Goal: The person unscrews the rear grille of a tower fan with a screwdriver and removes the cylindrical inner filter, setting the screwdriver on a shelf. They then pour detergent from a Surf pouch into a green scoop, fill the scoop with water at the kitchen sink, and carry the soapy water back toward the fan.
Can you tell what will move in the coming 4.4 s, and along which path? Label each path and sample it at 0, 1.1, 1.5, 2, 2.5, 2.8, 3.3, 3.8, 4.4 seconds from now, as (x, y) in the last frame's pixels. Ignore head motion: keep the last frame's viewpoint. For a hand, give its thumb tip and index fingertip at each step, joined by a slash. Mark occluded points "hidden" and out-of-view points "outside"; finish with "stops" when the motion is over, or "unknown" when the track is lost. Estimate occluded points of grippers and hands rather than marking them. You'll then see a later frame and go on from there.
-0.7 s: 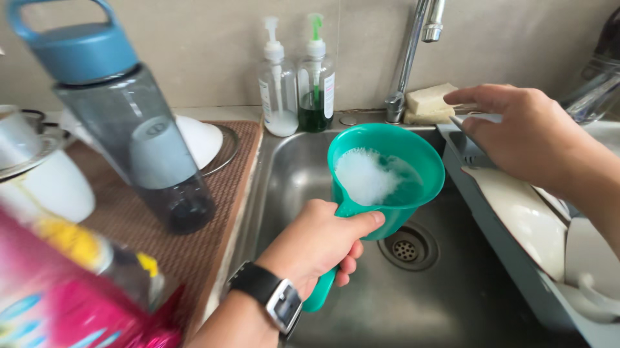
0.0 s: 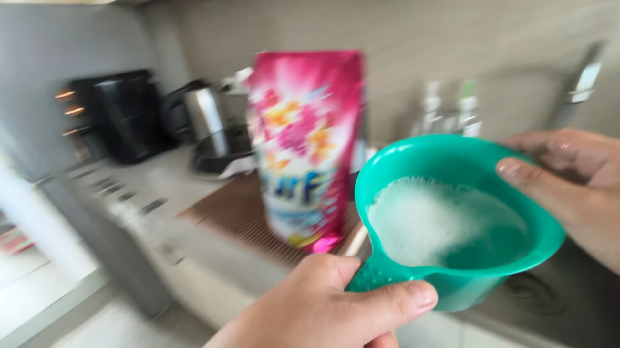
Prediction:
green plastic scoop: (453, 222) outside outside hidden hidden hidden hidden hidden hidden
right hand: (507, 166)/(496, 148) outside outside outside unknown

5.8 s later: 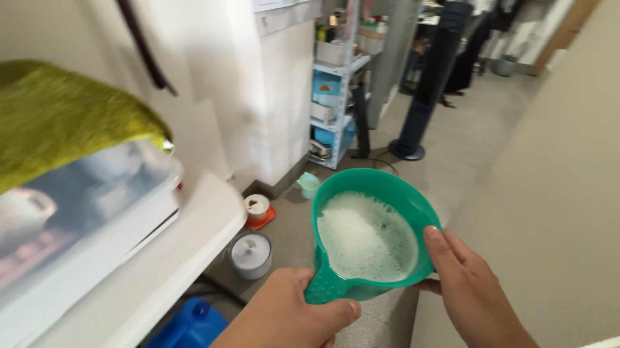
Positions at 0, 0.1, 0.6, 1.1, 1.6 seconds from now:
green plastic scoop: (373, 232) (377, 232) (390, 207) (395, 160) (397, 116)
left hand: (357, 309)/(348, 315) (353, 306)/(337, 313) (366, 261)/(346, 273) (384, 188)/(374, 197) (389, 135)/(383, 143)
right hand: (435, 228)/(413, 232) (438, 226)/(416, 231) (453, 211)/(435, 225) (425, 172)/(413, 196) (427, 115)/(414, 142)

